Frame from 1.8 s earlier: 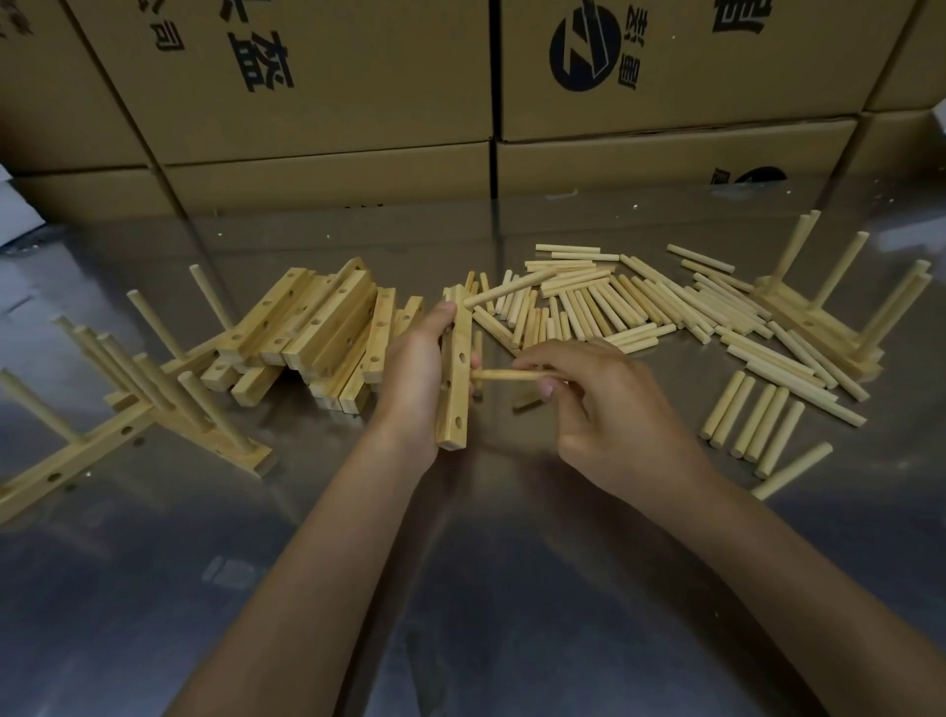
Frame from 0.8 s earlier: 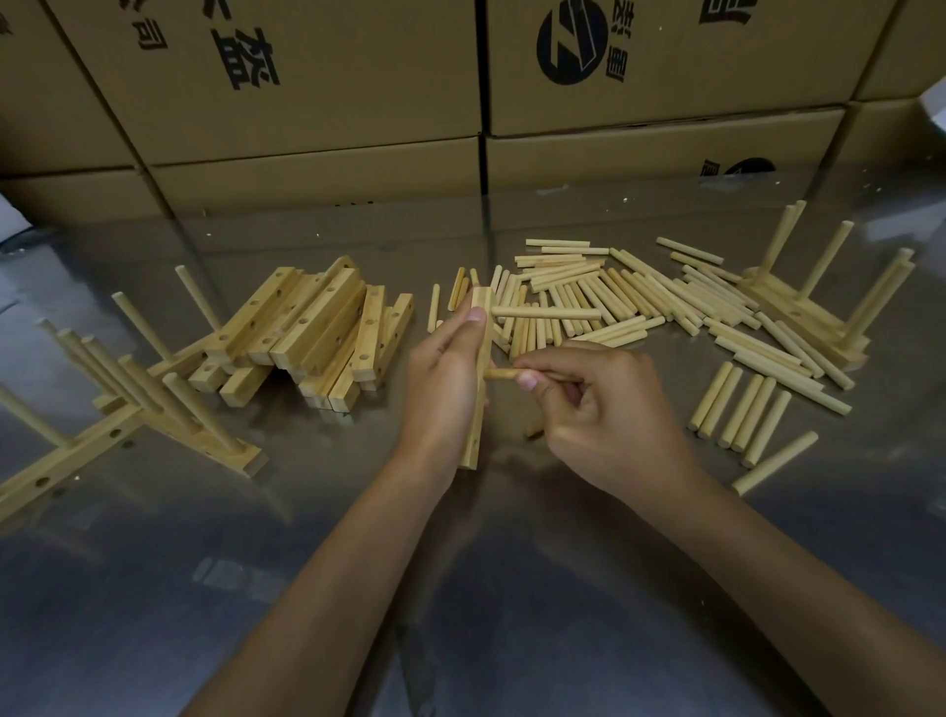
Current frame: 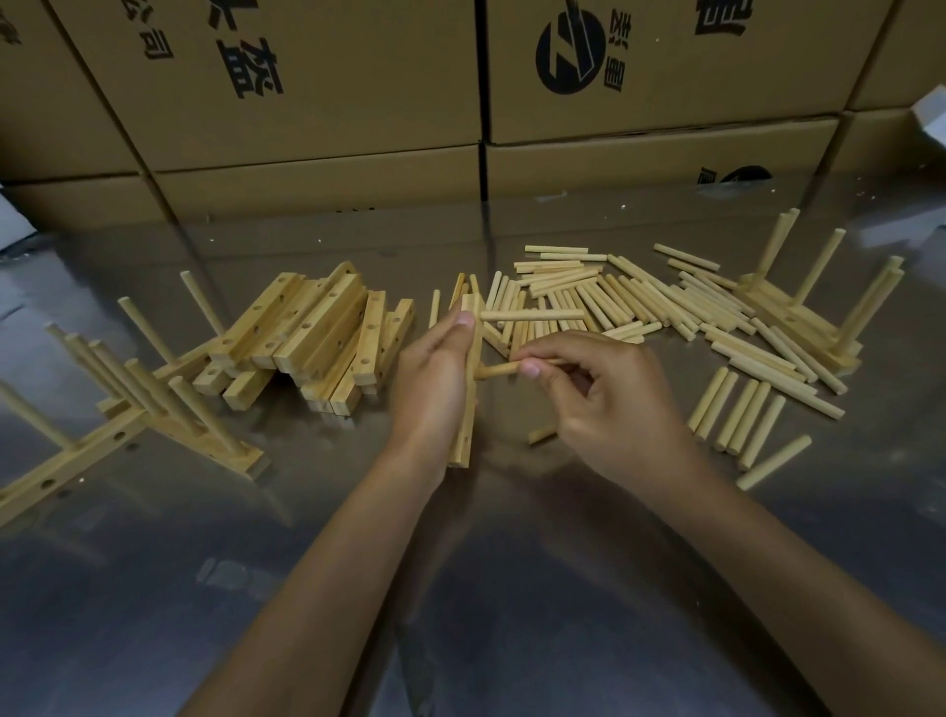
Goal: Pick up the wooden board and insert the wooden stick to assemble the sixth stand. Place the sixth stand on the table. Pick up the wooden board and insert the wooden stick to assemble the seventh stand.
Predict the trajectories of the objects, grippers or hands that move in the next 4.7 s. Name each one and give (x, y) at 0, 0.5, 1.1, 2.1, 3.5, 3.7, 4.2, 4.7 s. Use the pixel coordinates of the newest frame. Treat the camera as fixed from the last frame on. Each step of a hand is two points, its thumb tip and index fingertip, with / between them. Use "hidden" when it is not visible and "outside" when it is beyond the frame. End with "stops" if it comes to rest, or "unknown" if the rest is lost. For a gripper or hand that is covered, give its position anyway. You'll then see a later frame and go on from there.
wooden board with three holes: (469, 381) (447, 371) (439, 372) (424, 365) (715, 300) (674, 305) (759, 290) (738, 312)
round wooden stick: (534, 315) (505, 291) (473, 283) (445, 272) (695, 232) (647, 237) (733, 219) (715, 243)
darker round wooden stick: (517, 368) (512, 343) (482, 322) (468, 313) (733, 245) (687, 248) (769, 232) hidden
round wooden stick: (545, 435) (545, 435) (489, 405) (496, 382) (791, 268) (748, 268) (833, 254) (801, 302)
small bunch of wooden sticks: (736, 414) (736, 414) (736, 414) (736, 414) (736, 414) (736, 414) (705, 465) (695, 460)
left hand: (460, 310)/(462, 298) (428, 308)/(438, 300) (420, 316)/(447, 326) (390, 312)/(405, 294) (495, 338)/(483, 316) (494, 339)/(484, 318) (686, 449)/(689, 390) (718, 509)/(734, 441)
right hand: (530, 365)/(511, 361) (563, 312)/(562, 290) (483, 413)/(470, 407) (515, 339)/(543, 325) (752, 317)/(745, 330) (717, 319)/(715, 324) (797, 306)/(801, 302) (773, 340)/(783, 333)

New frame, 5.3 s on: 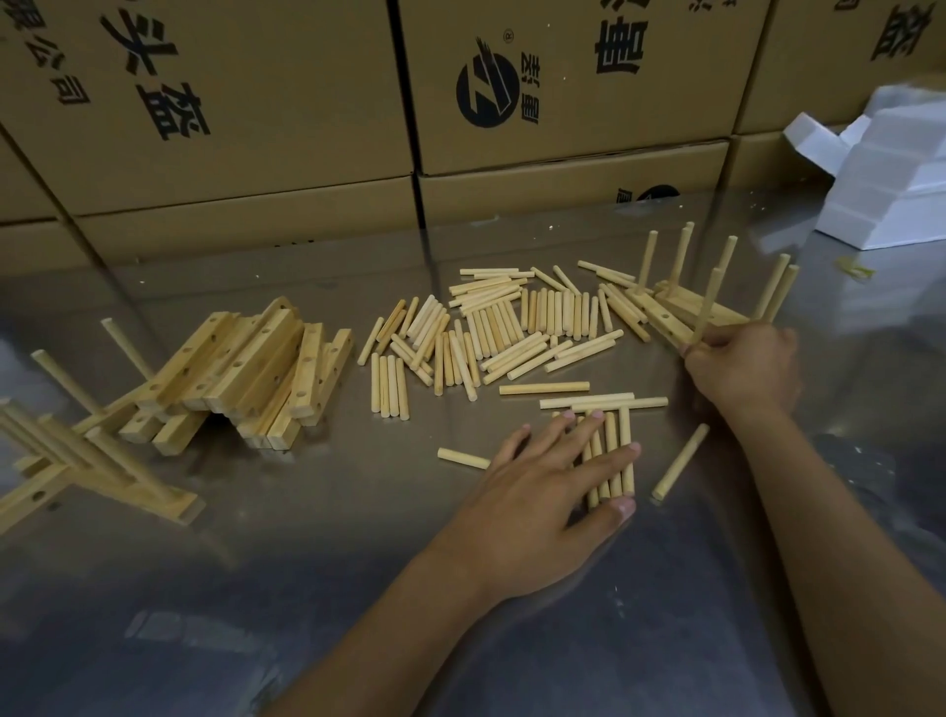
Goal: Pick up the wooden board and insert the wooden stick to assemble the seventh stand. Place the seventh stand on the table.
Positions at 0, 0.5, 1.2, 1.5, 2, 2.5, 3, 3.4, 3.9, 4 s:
wooden board with three holes: (665, 321) (634, 327) (536, 294) (524, 298) (484, 316) (457, 338) (451, 331) (463, 315) (635, 302) (664, 318)
round wooden stick: (647, 260) (621, 262) (537, 228) (529, 229) (539, 242) (515, 272) (508, 262) (466, 225) (620, 236) (648, 255)
darker round wooden stick: hidden hidden hidden hidden (535, 293) (503, 316) (499, 306) (496, 261) (659, 255) (682, 272)
round wooden stick: (708, 305) (664, 310) (597, 277) (586, 287) (528, 332) (498, 365) (496, 353) (519, 305) (697, 285) (721, 297)
small bunch of wooden sticks: (608, 458) (555, 428) (526, 439) stops
left hand: (627, 496)/(641, 434) (577, 450)/(578, 399) (529, 284)/(543, 286) (519, 288)/(528, 287) (483, 299)/(498, 288) (459, 320)/(471, 312) (452, 312)/(468, 302) (452, 301)/(458, 289) (528, 331)/(507, 310) (527, 336)/(508, 314)
right hand: (689, 342)/(702, 335) (642, 349)/(650, 345) (619, 308)/(612, 316) (594, 331)/(608, 339) (573, 295)/(552, 289) (522, 311)/(506, 306) (509, 302)/(499, 294) (490, 372)/(493, 348) (661, 325)/(661, 328) (690, 338)/(693, 339)

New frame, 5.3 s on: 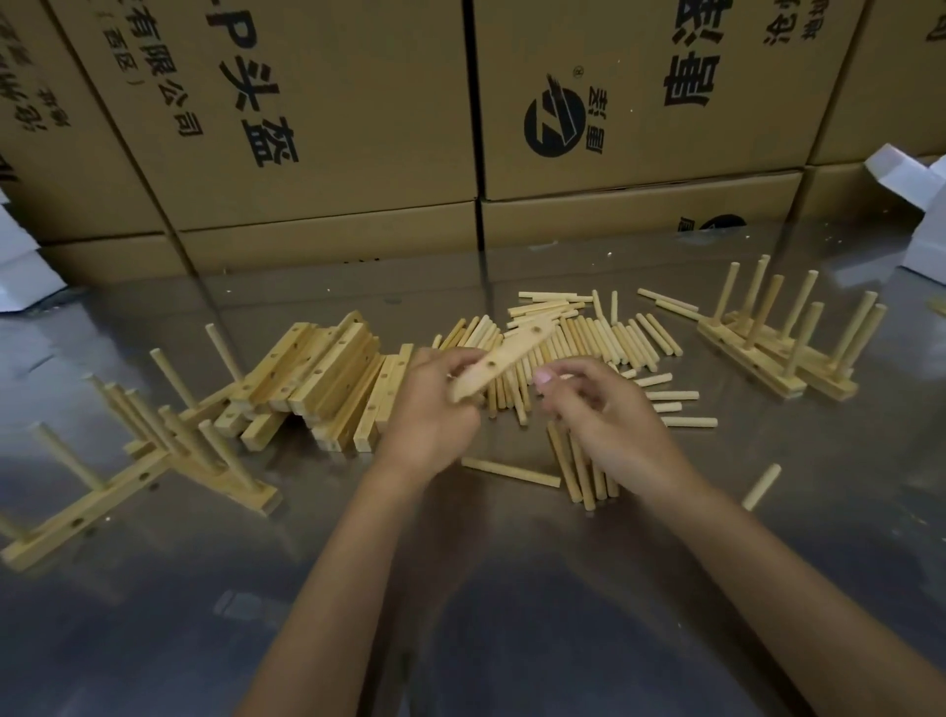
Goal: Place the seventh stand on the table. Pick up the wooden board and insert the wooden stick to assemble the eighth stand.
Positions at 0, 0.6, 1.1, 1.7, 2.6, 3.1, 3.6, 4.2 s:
wooden board with three holes: (501, 359) (467, 441) (474, 432) (495, 432) (445, 414) (475, 417) (483, 418) (482, 420)
round wooden stick: hidden hidden (562, 383) (581, 390) (483, 326) (534, 344) (544, 348) (534, 343)
left hand: (469, 398)/(493, 353) (502, 407)/(488, 381) (500, 371)/(523, 351) (528, 368)/(547, 339) (445, 362)/(482, 374) (475, 352)/(504, 386) stops
right hand: (539, 371)/(538, 378) (504, 454)/(502, 441) (557, 389)/(537, 372) (559, 376)/(557, 387) (535, 425)/(555, 440) (551, 403)/(520, 389) (557, 410)/(537, 410) (539, 397)/(526, 396)

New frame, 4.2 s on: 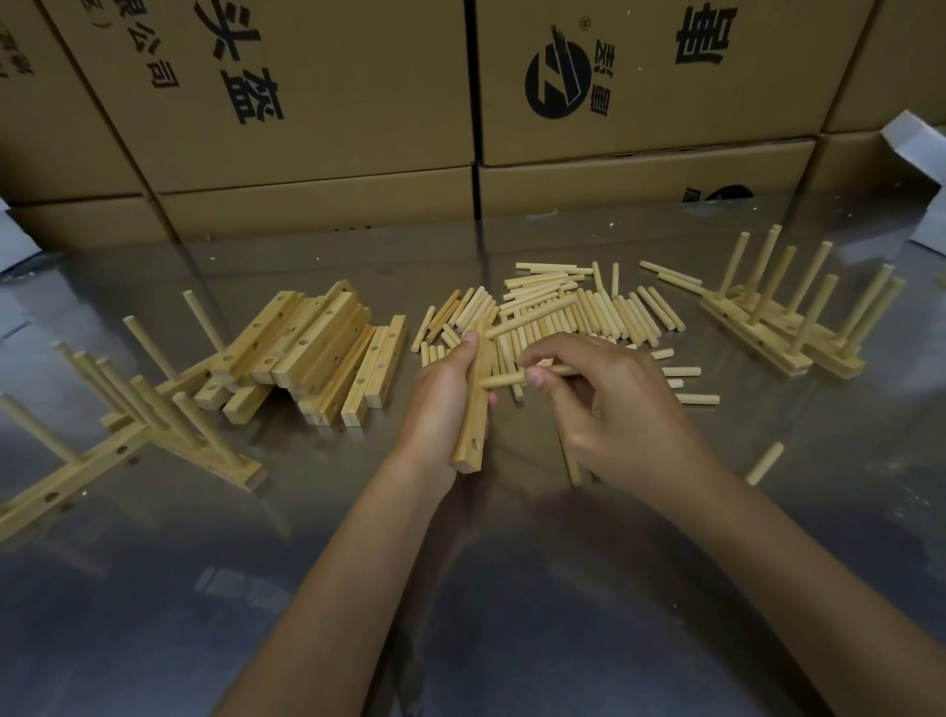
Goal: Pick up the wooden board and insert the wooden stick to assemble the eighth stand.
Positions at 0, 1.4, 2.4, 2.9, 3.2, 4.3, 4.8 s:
wooden board with three holes: (476, 395) (501, 405) (481, 411) (489, 419) (487, 414) (444, 392) (455, 401)
round wooden stick: (532, 315) (549, 314) (563, 352) (572, 367) (568, 355) (462, 297) (501, 317)
round wooden stick: (528, 375) (562, 364) (520, 406) (533, 415) (540, 406) (463, 326) (505, 364)
round wooden stick: (572, 463) (572, 463) hidden hidden hidden (494, 410) (485, 435)
left hand: (473, 328)/(504, 360) (484, 335)/(522, 362) (496, 339)/(524, 365) (502, 347)/(518, 358) (505, 343)/(518, 361) (432, 348)/(466, 355) (438, 343)/(467, 356)
right hand: (536, 372)/(523, 370) (530, 369)/(538, 376) (533, 421)/(520, 416) (532, 416)/(520, 420) (522, 407)/(509, 416) (504, 418)/(470, 402) (495, 431)/(472, 433)

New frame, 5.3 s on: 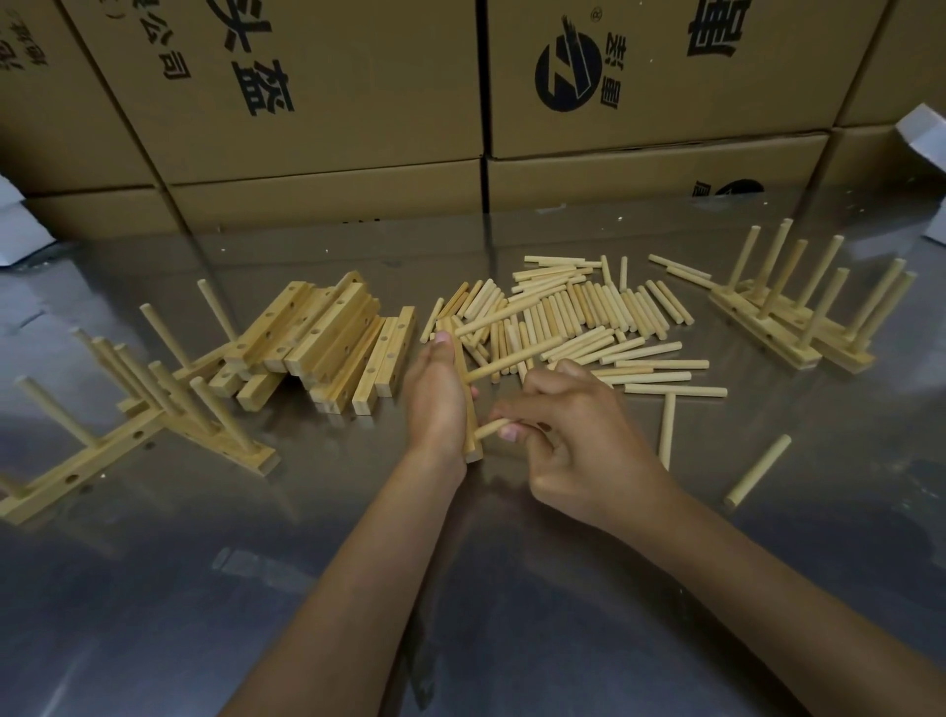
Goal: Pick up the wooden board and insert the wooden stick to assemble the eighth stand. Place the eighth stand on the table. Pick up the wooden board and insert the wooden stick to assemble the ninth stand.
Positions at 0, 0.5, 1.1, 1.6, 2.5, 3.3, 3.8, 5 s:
wooden board with three holes: (466, 393) (448, 382) (463, 355) (453, 268) (411, 279) stops
wooden board with three holes: (396, 350) (396, 350) (396, 350) (396, 350) (396, 350) (417, 338) (433, 328) (478, 415)
round wooden stick: (503, 312) (469, 299) (447, 279) (443, 220) (393, 230) stops
round wooden stick: (513, 359) (493, 337) (485, 297) (459, 219) (399, 241) stops
round wooden stick: (500, 426) (514, 386) (524, 328) (477, 222) (407, 255) stops
left hand: (437, 335)/(463, 335) (418, 329)/(436, 329) (426, 326)/(454, 335) (462, 352)/(451, 340) (453, 341)/(453, 343) (358, 324)/(363, 292) (391, 302)/(404, 271) (497, 344)/(544, 365)
right hand: (513, 423)/(489, 431) (510, 380)/(525, 331) (494, 392)/(489, 401) (449, 258)/(467, 301) (436, 287)/(424, 297) (400, 410)/(389, 371) (454, 349)/(431, 323) (569, 375)/(544, 356)

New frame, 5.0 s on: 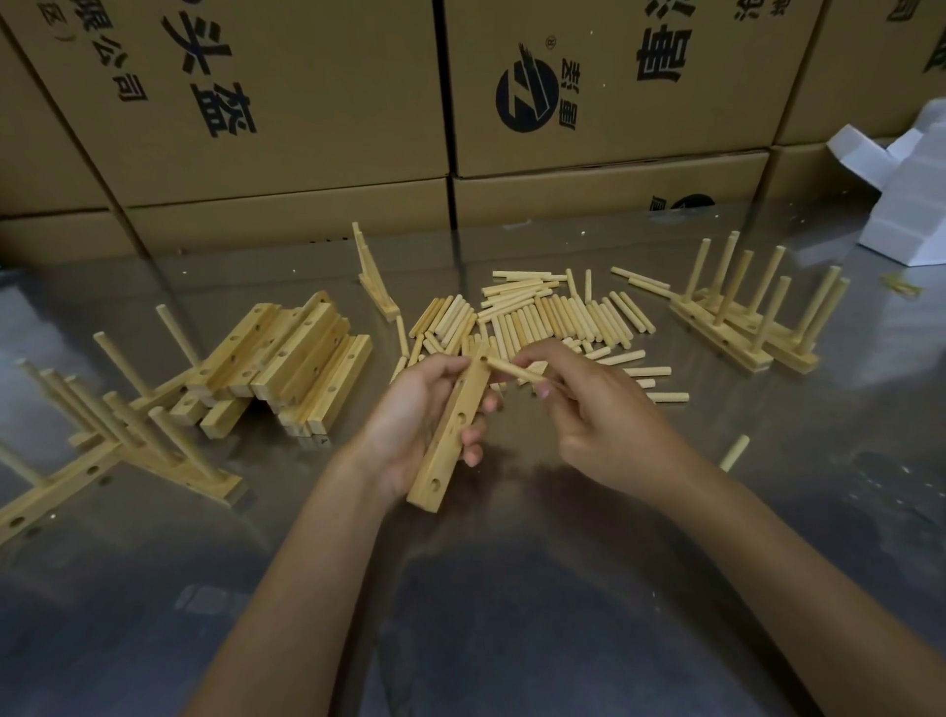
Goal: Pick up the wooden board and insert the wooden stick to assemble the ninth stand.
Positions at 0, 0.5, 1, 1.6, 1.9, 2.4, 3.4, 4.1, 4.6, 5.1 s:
wooden board with three holes: (451, 430) (463, 443) (485, 429) (443, 417) (443, 410) (460, 415) (442, 407) (440, 400) stops
round wooden stick: (525, 374) (534, 378) (564, 368) (499, 331) (504, 331) (534, 338) (493, 330) (492, 322) (504, 317) (460, 304)
round wooden stick: hidden hidden hidden (588, 429) (506, 408) (512, 406) (502, 382) (500, 370) (515, 366) (469, 338)
round wooden stick: (630, 431) (630, 431) (630, 431) (630, 431) (630, 431) (630, 431) (669, 443) (507, 429) (508, 434) (481, 382)
left hand: (466, 360)/(513, 378) (501, 353)/(523, 343) (512, 350)/(529, 351) (441, 338)/(479, 380) (451, 338)/(479, 380) (471, 326)/(496, 378) (433, 333)/(464, 355) (442, 333)/(479, 354) (446, 329)/(486, 351) (428, 346)/(480, 356)
right hand: (537, 387)/(512, 370) (546, 391)/(525, 369) (549, 365)/(537, 369) (574, 431)/(600, 435) (509, 414)/(487, 405) (517, 414)/(493, 405) (644, 424)/(680, 443) (500, 427)/(471, 430) (475, 439)/(461, 445) (485, 411)/(486, 407)

